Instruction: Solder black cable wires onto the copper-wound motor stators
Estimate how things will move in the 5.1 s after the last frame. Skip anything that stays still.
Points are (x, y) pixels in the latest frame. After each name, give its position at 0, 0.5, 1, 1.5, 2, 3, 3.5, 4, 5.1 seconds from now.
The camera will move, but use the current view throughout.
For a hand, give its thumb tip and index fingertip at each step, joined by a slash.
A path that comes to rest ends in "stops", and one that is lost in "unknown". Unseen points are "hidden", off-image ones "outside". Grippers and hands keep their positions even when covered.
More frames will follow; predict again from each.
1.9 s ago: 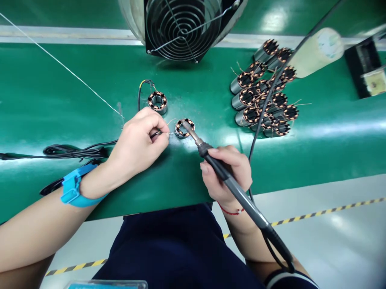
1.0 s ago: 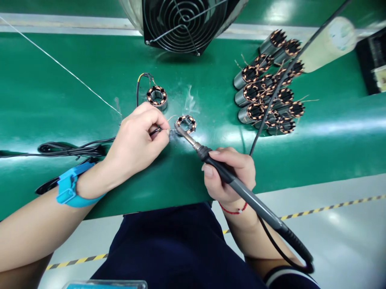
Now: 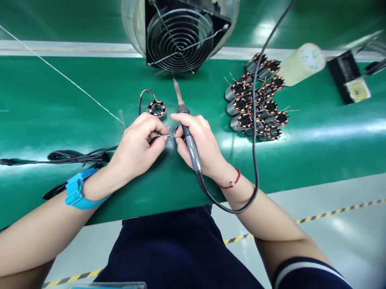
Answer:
soldering iron: (188, 138) (187, 143) (190, 142) (216, 132) (225, 132) (242, 127) (250, 132) (205, 142) (201, 145)
copper-wound stator: (180, 132) (181, 143) (185, 140) (163, 118) outside hidden hidden hidden hidden
copper-wound stator with yellow lead: (157, 109) (157, 109) (157, 109) (156, 104) outside hidden hidden hidden hidden
black coiled cable: (74, 157) (70, 157) (70, 157) (61, 159) (107, 136) (104, 81) hidden hidden hidden
silver solder wire: (115, 116) (108, 121) stops
left hand: (162, 138)/(165, 135) (166, 138)/(162, 140) (172, 138)/(170, 147) (161, 118)/(160, 111) (126, 36)/(127, 36) (113, 77)/(107, 68) (33, 8)/(51, 37) (185, 149)/(183, 152) unknown
right hand: (180, 138)/(170, 119) (179, 146)/(170, 121) (178, 140)/(170, 123) (201, 128)/(202, 105) (210, 123)/(209, 103) (225, 111)/(226, 97) (228, 116)/(229, 98) (189, 140)/(188, 117) (186, 139)/(181, 123)

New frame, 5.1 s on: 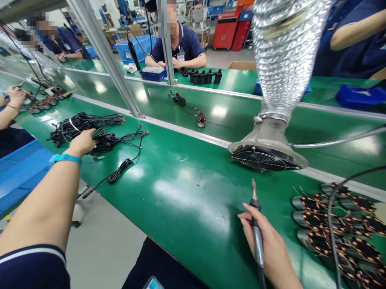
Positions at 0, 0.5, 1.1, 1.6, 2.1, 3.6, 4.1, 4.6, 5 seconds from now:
soldering iron: (258, 237) (257, 232) (260, 233) (258, 230) (260, 234) (282, 247) (294, 247) (301, 252) (307, 254)
bunch of black cables: hidden (104, 147) (107, 161) (108, 150) (106, 159) (145, 195) (177, 212) (177, 204) (182, 209)
silver solder wire: (200, 164) (200, 164) (200, 164) (200, 164) (200, 164) (200, 164) (200, 164) (200, 164) (177, 157)
right hand: (243, 221)/(242, 206) (243, 219)/(242, 205) (243, 220)/(244, 205) (244, 217)/(246, 204) (245, 222)/(245, 208) (263, 226)/(265, 210) (278, 229)/(280, 214) (287, 236)/(288, 219) (286, 235)/(293, 220)

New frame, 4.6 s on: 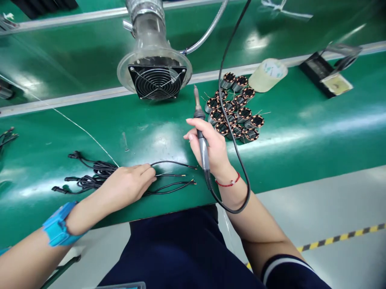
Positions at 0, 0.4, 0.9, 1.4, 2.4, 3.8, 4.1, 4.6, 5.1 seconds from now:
soldering iron: (203, 140) (205, 139) (204, 139) (215, 154) (244, 155) (184, 145) (180, 149) (183, 147) (183, 147)
bunch of black cables: (106, 181) (112, 181) (115, 194) (107, 195) (112, 195) (116, 196) stops
black coiled cable: (106, 169) (111, 173) (117, 178) (91, 165) (91, 165) (91, 165) (91, 165) (91, 165) (87, 164)
copper-wound stator: hidden hidden hidden hidden (220, 130) (173, 140) (169, 143) (172, 143) (172, 142)
silver solder wire: (107, 153) (47, 136) (103, 126) stops
left hand: (155, 178)/(148, 182) (106, 155)/(111, 152) (101, 184)/(102, 179) (147, 178)/(145, 175) (154, 174)/(154, 171) (168, 143)/(167, 149) (161, 136)/(160, 141) (160, 142)/(158, 146) (165, 142)/(162, 147)
right hand: (193, 136)/(186, 122) (193, 136)/(189, 120) (192, 135)/(188, 120) (201, 147)/(197, 129) (231, 146)/(225, 138) (179, 148)/(170, 134) (174, 150)/(166, 137) (173, 150)/(169, 135) (173, 149)/(169, 134)

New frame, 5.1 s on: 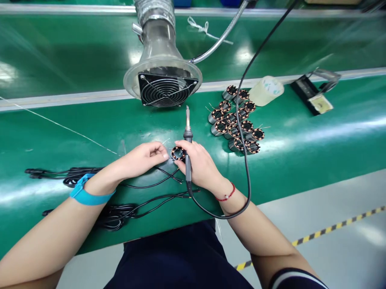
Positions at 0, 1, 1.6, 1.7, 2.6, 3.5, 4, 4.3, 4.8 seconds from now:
soldering iron: (188, 158) (203, 156) (201, 155) (201, 156) (201, 156) (197, 160) (213, 171) (213, 187) (212, 187)
copper-wound stator: (178, 153) (188, 155) stops
silver solder wire: (109, 149) (109, 149) (109, 149) (109, 149) (109, 149) (109, 149) (110, 151) (120, 150) (121, 150)
left hand: (170, 154)/(166, 158) (168, 158)/(163, 158) (168, 161)/(158, 159) (168, 161)/(159, 160) (172, 166)/(164, 162) (177, 161)/(169, 171) (166, 151)/(168, 157) stops
right hand: (177, 160)/(174, 144) (185, 154)/(190, 134) (179, 152)/(191, 131) (179, 152)/(190, 131) (180, 149)/(191, 132) (176, 160)/(184, 142) (196, 163)/(198, 146) (194, 176)/(195, 167) (193, 175)/(194, 166)

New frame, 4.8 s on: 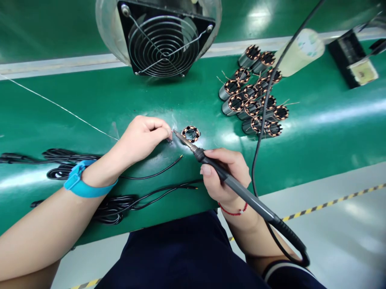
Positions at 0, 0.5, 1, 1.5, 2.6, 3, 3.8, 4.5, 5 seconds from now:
soldering iron: (229, 181) (230, 178) (230, 177) (229, 158) (194, 137) (204, 138) (200, 140) (199, 137) (223, 140)
black coiled cable: (66, 162) (69, 162) (70, 161) (66, 163) (54, 167) (51, 169) (54, 169) (60, 167) (60, 166)
copper-wound stator: (191, 135) (191, 135) (191, 135) (191, 135) (186, 136) (191, 136) (190, 138) (189, 136) (181, 134)
silver solder wire: (109, 135) (109, 134) (110, 134) (110, 135) (98, 134) stops
left hand: (167, 132)/(169, 141) (167, 132)/(170, 142) (167, 132)/(171, 141) (169, 132)/(173, 140) (162, 130)/(160, 131) (172, 136)/(168, 138) (171, 140)/(168, 141) (169, 138)/(167, 140) (166, 134)/(164, 134)
right hand: (202, 165)/(204, 154) (203, 165)/(207, 152) (203, 164)/(209, 150) (202, 145)/(198, 120) (178, 137)/(175, 112) (178, 134)/(186, 107) (178, 138)/(183, 109) (181, 136)/(179, 110) (202, 130)/(205, 104)

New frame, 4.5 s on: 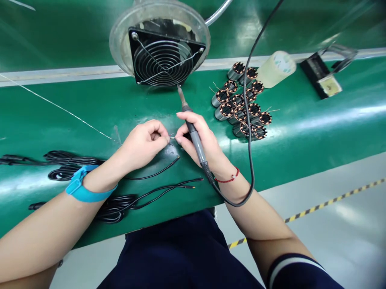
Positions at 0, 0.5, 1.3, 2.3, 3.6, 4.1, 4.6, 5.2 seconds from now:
soldering iron: (195, 138) (215, 140) (214, 169) (207, 159) (206, 150) (220, 173) (218, 172) (210, 162)
copper-wound stator: (186, 138) (179, 136) stops
silver solder wire: (105, 135) (104, 134) (112, 130) stops
left hand: (168, 140)/(166, 141) (165, 136)/(164, 136) (163, 131)/(163, 134) (165, 129)/(164, 132) (163, 138)/(164, 140) (163, 135)/(164, 137) stops
right hand: (179, 137)/(177, 115) (197, 131)/(199, 110) (194, 159)/(196, 150) (192, 152)/(194, 130) (190, 141)/(188, 118) (196, 164)/(199, 154) (197, 165)/(199, 154) (194, 156)/(196, 136)

